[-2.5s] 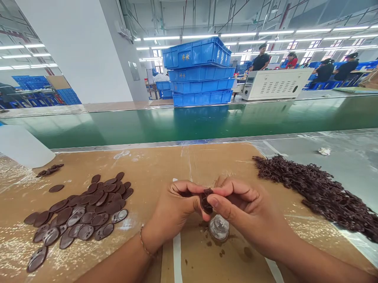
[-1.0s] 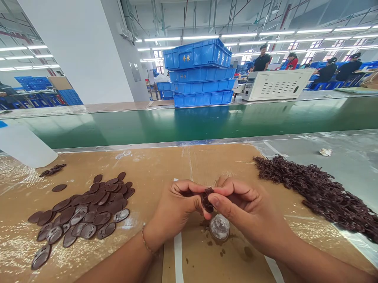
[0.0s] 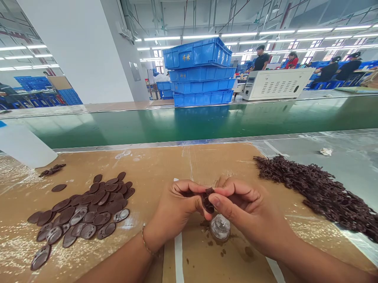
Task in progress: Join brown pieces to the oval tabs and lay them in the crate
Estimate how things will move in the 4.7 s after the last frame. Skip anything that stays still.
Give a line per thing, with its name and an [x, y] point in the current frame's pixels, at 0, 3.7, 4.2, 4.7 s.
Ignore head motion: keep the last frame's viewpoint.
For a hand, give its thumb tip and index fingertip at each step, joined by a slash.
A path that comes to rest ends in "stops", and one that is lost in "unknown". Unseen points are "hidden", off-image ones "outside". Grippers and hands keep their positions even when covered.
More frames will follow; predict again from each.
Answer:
right hand: [210, 198]/[221, 209] outside outside/[372, 202] [289, 168]/[285, 167]

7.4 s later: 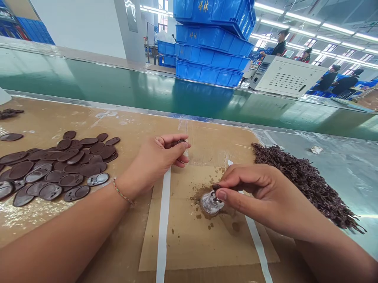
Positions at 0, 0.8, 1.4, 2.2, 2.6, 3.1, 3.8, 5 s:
brown oval tab: hidden [190, 139] [191, 140] [219, 168] [222, 171] [221, 169] [220, 167] [220, 181]
small brown pronged piece: [216, 193] [215, 194] [214, 194] [244, 164] [240, 167] [232, 171] [228, 171] [225, 174]
left hand: [194, 143]/[189, 137] [201, 150]/[197, 132] [202, 151]/[197, 132] [230, 183]/[226, 156] [233, 186]/[228, 159] [231, 184]/[227, 160] [231, 178]/[224, 159] [224, 181]/[214, 171]
right hand: [217, 193]/[220, 202] [216, 195]/[221, 206] [217, 197]/[223, 209] [250, 161]/[248, 165] [242, 170]/[245, 169] [234, 177]/[240, 180] [232, 176]/[237, 187] [236, 176]/[251, 190]

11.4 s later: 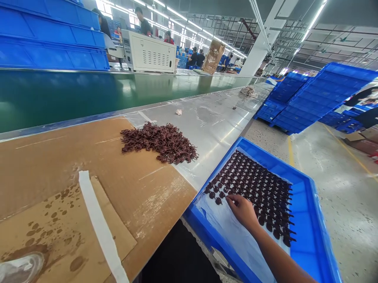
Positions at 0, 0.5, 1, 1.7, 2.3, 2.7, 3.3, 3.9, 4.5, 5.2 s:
small brown pronged piece: hidden hidden hidden [27, 143] outside outside outside outside hidden hidden
right hand: [226, 196]/[227, 198] [215, 166]/[214, 166] [119, 131]/[126, 131] [24, 156]/[45, 140] outside outside outside unknown

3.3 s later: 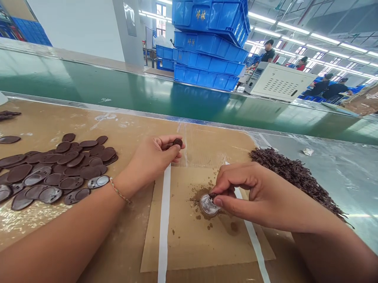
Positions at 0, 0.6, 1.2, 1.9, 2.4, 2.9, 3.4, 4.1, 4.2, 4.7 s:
brown oval tab: [177, 143] [176, 142] [206, 156] [213, 165] [199, 158] [206, 160] [199, 158] [185, 141] [186, 143] [201, 153]
small brown pronged piece: [214, 196] [214, 187] [235, 159] [232, 153] [238, 150] [230, 150] [228, 148] [209, 163] [209, 161] [222, 146]
left hand: [185, 146]/[186, 144] [185, 146]/[185, 141] [211, 168]/[214, 145] [222, 180]/[228, 155] [205, 160]/[206, 150] [212, 152]/[203, 153] [214, 163]/[212, 147] [189, 142]/[190, 133] [192, 144]/[192, 136] [204, 154]/[210, 142]
right hand: [217, 202]/[217, 205] [214, 187]/[216, 191] [240, 153]/[236, 156] [237, 154]/[235, 153] [247, 150]/[243, 147] [240, 149]/[234, 147] [236, 147]/[230, 147] [210, 163]/[208, 166] [210, 161]/[209, 164] [230, 144]/[225, 145]

